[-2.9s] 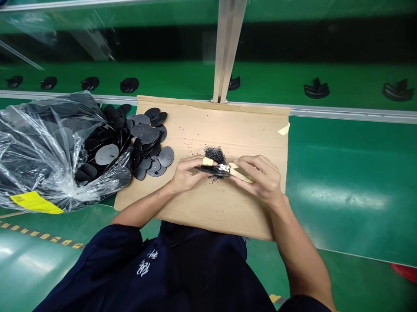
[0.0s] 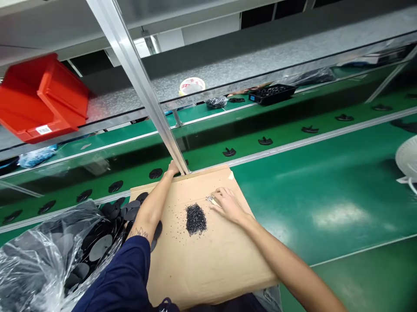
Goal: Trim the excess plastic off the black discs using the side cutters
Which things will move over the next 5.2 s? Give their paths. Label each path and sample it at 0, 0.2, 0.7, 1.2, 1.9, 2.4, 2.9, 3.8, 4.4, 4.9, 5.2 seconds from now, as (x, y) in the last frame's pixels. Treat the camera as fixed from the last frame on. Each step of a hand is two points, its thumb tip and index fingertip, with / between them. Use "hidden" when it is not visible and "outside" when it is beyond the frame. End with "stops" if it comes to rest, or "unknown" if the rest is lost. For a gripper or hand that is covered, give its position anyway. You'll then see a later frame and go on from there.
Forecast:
curved black plastic piece: hidden hidden (161, 169) (201, 200) (195, 209) (191, 215) (191, 214) (188, 214) stops
right hand: (210, 204)/(210, 197) (210, 204)/(211, 197) (208, 196)/(204, 196) (199, 200)/(197, 198) (194, 213)/(198, 215) (190, 217)/(201, 220) (190, 215)/(201, 218) (193, 217)/(197, 218) (193, 219)/(196, 220) stops

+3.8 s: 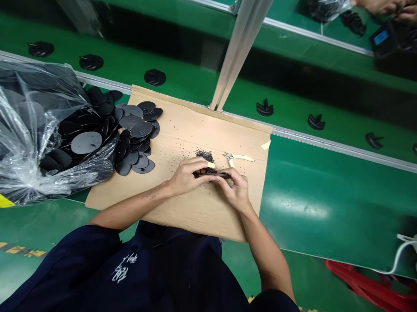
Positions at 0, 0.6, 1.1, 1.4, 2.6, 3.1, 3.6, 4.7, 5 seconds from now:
yellow-handled side cutters: (235, 159) (235, 159) (235, 159) (235, 159) (233, 161) (231, 170) (227, 174) (230, 171) (229, 171)
curved black plastic piece: (214, 174) (212, 175) (211, 178) (211, 177) (203, 169) stops
black plastic disc: (210, 174) (210, 175) (209, 178) (210, 178) (203, 169) stops
left hand: (218, 177)/(216, 169) (215, 179)/(219, 171) (216, 181)/(218, 173) (215, 179)/(220, 171) (211, 170)/(212, 164) (212, 173)/(212, 167) (213, 175)/(212, 169) (213, 177)/(214, 168) (211, 172)/(211, 165)
right hand: (214, 175)/(215, 175) (213, 177)/(212, 176) (213, 178)/(212, 177) (214, 178)/(213, 178) (230, 166)/(234, 155) (224, 173)/(225, 161) (221, 178)/(221, 163) (222, 174)/(223, 163) (223, 173)/(223, 162)

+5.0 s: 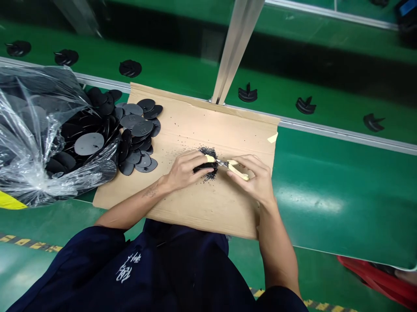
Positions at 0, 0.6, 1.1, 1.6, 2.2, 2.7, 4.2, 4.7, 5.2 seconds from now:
yellow-handled side cutters: (233, 167) (219, 179) (234, 168) (233, 170) (231, 170) (231, 171) (237, 158) (236, 160) (242, 158)
curved black plastic piece: (205, 166) (206, 164) (208, 166) (208, 169) (207, 169) (207, 170) (201, 72) (155, 74) (155, 74)
black plastic disc: (205, 166) (206, 164) (208, 166) (208, 169) (207, 169) (207, 170) (201, 72) (155, 74) (155, 74)
curved black plastic piece: (248, 94) (248, 94) (248, 94) (248, 94) (248, 94) (248, 94) (248, 94) (248, 94) (203, 39)
left hand: (214, 169)/(214, 162) (213, 165)/(210, 162) (212, 167)/(214, 162) (212, 169)/(216, 164) (214, 172)/(215, 165) (214, 175)/(217, 167) (186, 76)/(183, 74) (239, 81)/(235, 75) (189, 55)/(185, 56)
right hand: (227, 170)/(227, 158) (213, 183)/(214, 169) (228, 171)/(231, 156) (226, 172)/(229, 158) (225, 173)/(226, 161) (226, 174)/(227, 163) (232, 160)/(234, 150) (233, 162)/(236, 151) (250, 158)/(238, 154)

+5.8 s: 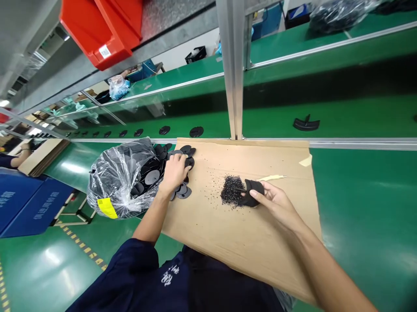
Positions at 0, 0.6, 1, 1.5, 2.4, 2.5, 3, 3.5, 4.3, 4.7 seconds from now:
curved black plastic piece: (252, 193) (246, 193) (243, 199) (240, 200) (232, 200) (232, 200) (230, 200) (228, 201) (228, 210) (221, 215)
black plastic disc: hidden (219, 181) (236, 196) (235, 198) (230, 201) (230, 201) (229, 200) (228, 201) (228, 213) (228, 219)
left hand: (189, 165)/(188, 159) (219, 180)/(219, 177) (236, 191)/(233, 189) (235, 191)/(223, 196) (236, 203)/(238, 195) (235, 202)/(238, 195) (237, 206)/(239, 195) (233, 208)/(238, 200) (232, 208)/(237, 208) (233, 214)/(233, 218)
right hand: (248, 188)/(246, 185) (243, 191)/(245, 190) (237, 196)/(243, 199) (235, 198)/(239, 201) (238, 203)/(231, 201) (238, 203)/(231, 201) (237, 204)/(232, 201) (238, 202)/(234, 201) (238, 208)/(239, 208) (235, 213)/(238, 214)

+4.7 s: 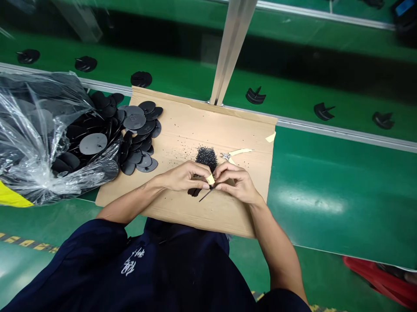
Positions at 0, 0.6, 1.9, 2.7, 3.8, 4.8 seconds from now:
yellow-handled side cutters: (233, 156) (233, 159) (228, 169) (228, 169) (230, 174) (229, 169)
curved black plastic piece: (199, 188) (204, 166) (203, 166) (206, 167) (206, 163) (208, 167)
black plastic disc: (207, 192) (206, 167) (203, 166) (206, 167) (206, 163) (208, 167)
left hand: (213, 189)/(211, 190) (212, 169)/(214, 161) (212, 171)/(212, 165) (213, 171)/(215, 165) (205, 162)/(212, 158) (209, 168)/(214, 163)
right hand: (215, 187)/(216, 186) (226, 170)/(232, 146) (224, 173)/(223, 161) (222, 172)/(222, 160) (221, 178)/(224, 161) (224, 172)/(226, 159)

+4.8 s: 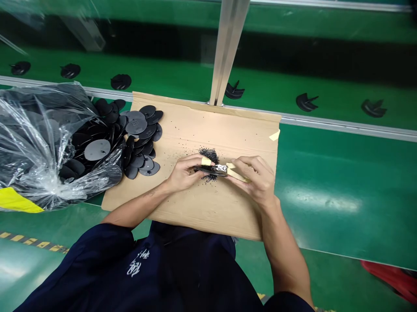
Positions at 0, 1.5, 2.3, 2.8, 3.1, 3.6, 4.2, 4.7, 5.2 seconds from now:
yellow-handled side cutters: (230, 171) (239, 159) (241, 163) (242, 163) (244, 155) stops
curved black plastic piece: (207, 170) (188, 77) (183, 79) stops
black plastic disc: (207, 170) (188, 77) (183, 79) stops
curved black plastic piece: (234, 91) (234, 91) (237, 90) (197, 64) (224, 140) (241, 171) (231, 176) (222, 174) (220, 174)
black plastic disc: hidden hidden hidden hidden hidden (156, 112) (211, 162) (214, 170) (213, 170)
left hand: (210, 170)/(215, 164) (174, 82)/(184, 82) (230, 89)/(229, 84) (196, 50)/(197, 48) (214, 126)/(215, 125) (159, 116)/(158, 112) (206, 158)/(211, 155) (211, 167)/(214, 154) (211, 168)/(214, 158)
right hand: (226, 173)/(227, 161) (234, 159)/(234, 147) (232, 164)/(235, 151) (239, 159)/(238, 150) (236, 163)/(229, 145) (234, 162)/(234, 159) (226, 169)/(222, 165) (216, 173)/(219, 171) (216, 172)/(218, 170)

